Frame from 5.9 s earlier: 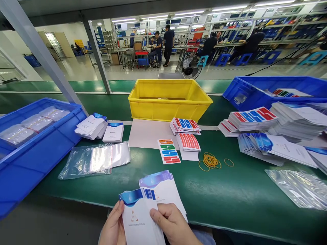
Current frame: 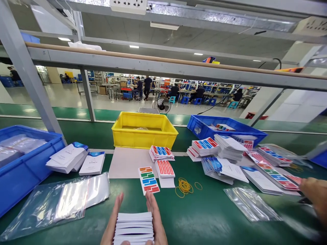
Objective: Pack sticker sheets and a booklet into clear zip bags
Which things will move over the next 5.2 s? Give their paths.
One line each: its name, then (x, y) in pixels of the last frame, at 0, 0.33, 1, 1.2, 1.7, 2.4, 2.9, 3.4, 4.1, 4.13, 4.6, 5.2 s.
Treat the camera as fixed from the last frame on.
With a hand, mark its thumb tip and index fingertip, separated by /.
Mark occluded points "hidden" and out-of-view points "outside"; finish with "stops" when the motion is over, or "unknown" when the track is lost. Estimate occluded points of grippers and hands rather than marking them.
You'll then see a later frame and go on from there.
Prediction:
stack of white and blue booklets: (134, 229) (134, 221) (135, 211) (131, 189) (126, 173) (123, 173) stops
stack of multicolored sticker sheets: (161, 152) (161, 152) (161, 152) (161, 152) (161, 152) (161, 152) (159, 154) (156, 150) (142, 191) (141, 191) (136, 189) (136, 188)
yellow rubber band: hidden hidden hidden hidden hidden hidden hidden hidden hidden hidden (144, 193) (185, 190)
left hand: (126, 236)/(120, 197) (123, 215)/(122, 193) unknown
right hand: (141, 225)/(140, 202) (149, 216)/(145, 190) (143, 228)/(136, 203) (146, 195)/(143, 182) (150, 191)/(143, 185) (170, 157)/(167, 152) (165, 160)/(158, 149) (160, 152)/(160, 148) (146, 180)/(143, 177) (147, 180)/(144, 176) (149, 195)/(148, 200) (187, 187)/(186, 190)

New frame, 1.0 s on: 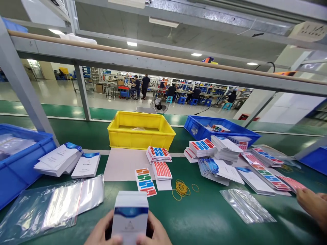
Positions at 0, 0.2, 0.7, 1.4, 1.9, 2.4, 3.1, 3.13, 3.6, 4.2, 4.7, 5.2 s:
stack of white and blue booklets: (131, 218) (127, 193) (122, 175) (119, 175) stops
stack of multicolored sticker sheets: (159, 154) (159, 154) (159, 154) (159, 154) (155, 154) (153, 150) (136, 195) (136, 195) (131, 192) (131, 193) (139, 214) (140, 220)
yellow rubber band: hidden hidden hidden hidden hidden hidden hidden hidden (141, 198) (182, 193) hidden hidden
right hand: (139, 238)/(132, 208) (143, 199)/(140, 185) (146, 194)/(139, 187) (167, 158)/(164, 152) (162, 161)/(155, 149) (157, 152)/(157, 148) (143, 183)/(140, 179) (144, 184)/(141, 178) (146, 200)/(145, 205) (185, 190)/(184, 192) outside/(164, 189) outside/(154, 196)

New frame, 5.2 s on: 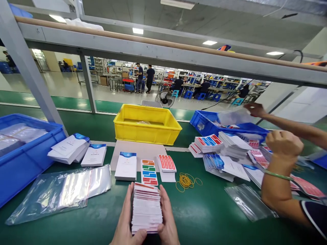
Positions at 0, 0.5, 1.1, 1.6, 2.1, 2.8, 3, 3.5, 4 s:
stack of multicolored sticker sheets: (147, 208) (144, 219) (140, 222) (148, 224) (149, 223) (148, 222) (149, 221) (149, 221) (153, 198)
single multicolored sticker sheet: hidden hidden hidden (146, 190) (146, 190) (146, 200) hidden hidden hidden
left hand: (145, 237)/(130, 188) outside/(131, 196) outside/(133, 197) outside/(135, 197) outside/(136, 197) (146, 234)/(138, 199) (148, 242)/(136, 198) (148, 243)/(144, 204) (152, 195)/(148, 186)
right hand: (166, 231)/(160, 187) outside/(149, 186) outside/(131, 186) (167, 182)/(162, 178) (151, 199)/(151, 181) (156, 195)/(151, 202) (175, 234)/(158, 194) (210, 192)/(199, 186) (158, 214)/(154, 200)

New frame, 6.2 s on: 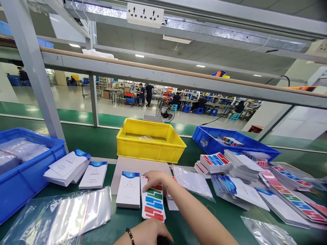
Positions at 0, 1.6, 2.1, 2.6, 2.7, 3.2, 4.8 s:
left hand: outside/(178, 243) (156, 182)/(142, 172) (151, 183)/(145, 169) (157, 185)/(157, 169) (159, 187)/(157, 173) (162, 180)/(157, 180) (198, 229)/(192, 230)
right hand: (144, 194)/(142, 180) (160, 193)/(159, 185) unknown

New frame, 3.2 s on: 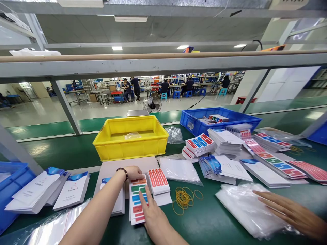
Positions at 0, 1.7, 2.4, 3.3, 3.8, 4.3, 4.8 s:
stack of red sticker sheets: (158, 180) (159, 182) (161, 188) stops
yellow plastic bin: (131, 138) (131, 138) (131, 138) (130, 138) (128, 139) (123, 146) (123, 149)
stack of small clear zip bags: (57, 227) (57, 227) (57, 227) (57, 227) (57, 227) (57, 227) outside
left hand: (145, 178)/(141, 180) (180, 224)/(177, 224) (173, 207)/(168, 200) (104, 147)/(102, 140) (98, 148)/(96, 149) (93, 158)/(92, 151) outside/(80, 228)
right hand: (149, 220)/(138, 192) (147, 171)/(147, 168) (148, 175)/(148, 172) (161, 136)/(164, 134) (161, 137)/(165, 135) unknown

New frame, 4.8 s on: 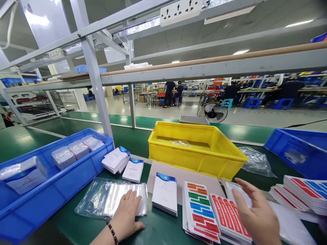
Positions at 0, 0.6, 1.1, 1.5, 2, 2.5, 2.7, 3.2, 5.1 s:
stack of small clear zip bags: (124, 199) (122, 197) (123, 198) (124, 195) (125, 198) (124, 196) (123, 196) (124, 191) hidden
large clear zip bag: (100, 199) (100, 199) (100, 199) (100, 199) (100, 199) (100, 199) (97, 195) (95, 197) (265, 169)
left hand: (144, 228)/(140, 200) (133, 213)/(144, 195) (141, 208)/(137, 200) (141, 206)/(139, 199) (145, 215)/(140, 196) (132, 198)/(135, 199) (135, 197)/(135, 199) (130, 189)/(135, 186) unknown
right hand: (235, 190)/(236, 181) (171, 229)/(163, 222) outside unknown

